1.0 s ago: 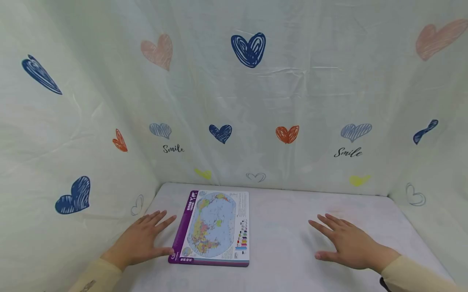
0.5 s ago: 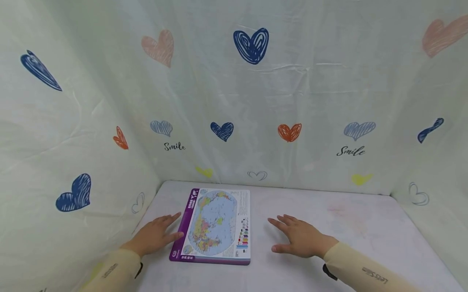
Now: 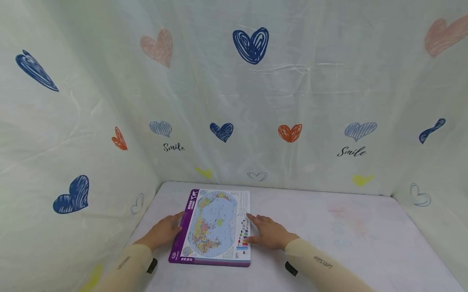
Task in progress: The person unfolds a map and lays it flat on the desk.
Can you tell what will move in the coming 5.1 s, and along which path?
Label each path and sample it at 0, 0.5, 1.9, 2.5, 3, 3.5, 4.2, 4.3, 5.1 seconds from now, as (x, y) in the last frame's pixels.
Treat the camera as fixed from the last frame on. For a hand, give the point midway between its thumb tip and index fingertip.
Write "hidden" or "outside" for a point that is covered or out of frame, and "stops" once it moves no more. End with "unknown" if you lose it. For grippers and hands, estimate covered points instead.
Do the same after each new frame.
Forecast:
purple-edged folding world map: (214, 226) (214, 227) (218, 225) (229, 220) (239, 220) (245, 220) (260, 219) (263, 219) (271, 228)
left hand: (178, 223) (180, 225) (182, 227) (182, 226) (181, 224) (176, 224) (170, 226) stops
right hand: (245, 231) (240, 232) (245, 219) (264, 213) (282, 210) (302, 210) (337, 217) (341, 219) (363, 229)

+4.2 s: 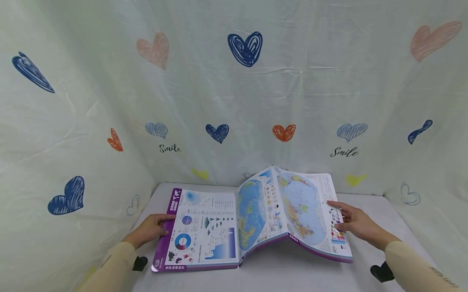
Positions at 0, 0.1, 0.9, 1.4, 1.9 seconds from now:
purple-edged folding world map: (256, 219) (258, 219) (266, 227) (267, 231) (267, 232)
right hand: (331, 216) (334, 218) (356, 227) (358, 232) (358, 232)

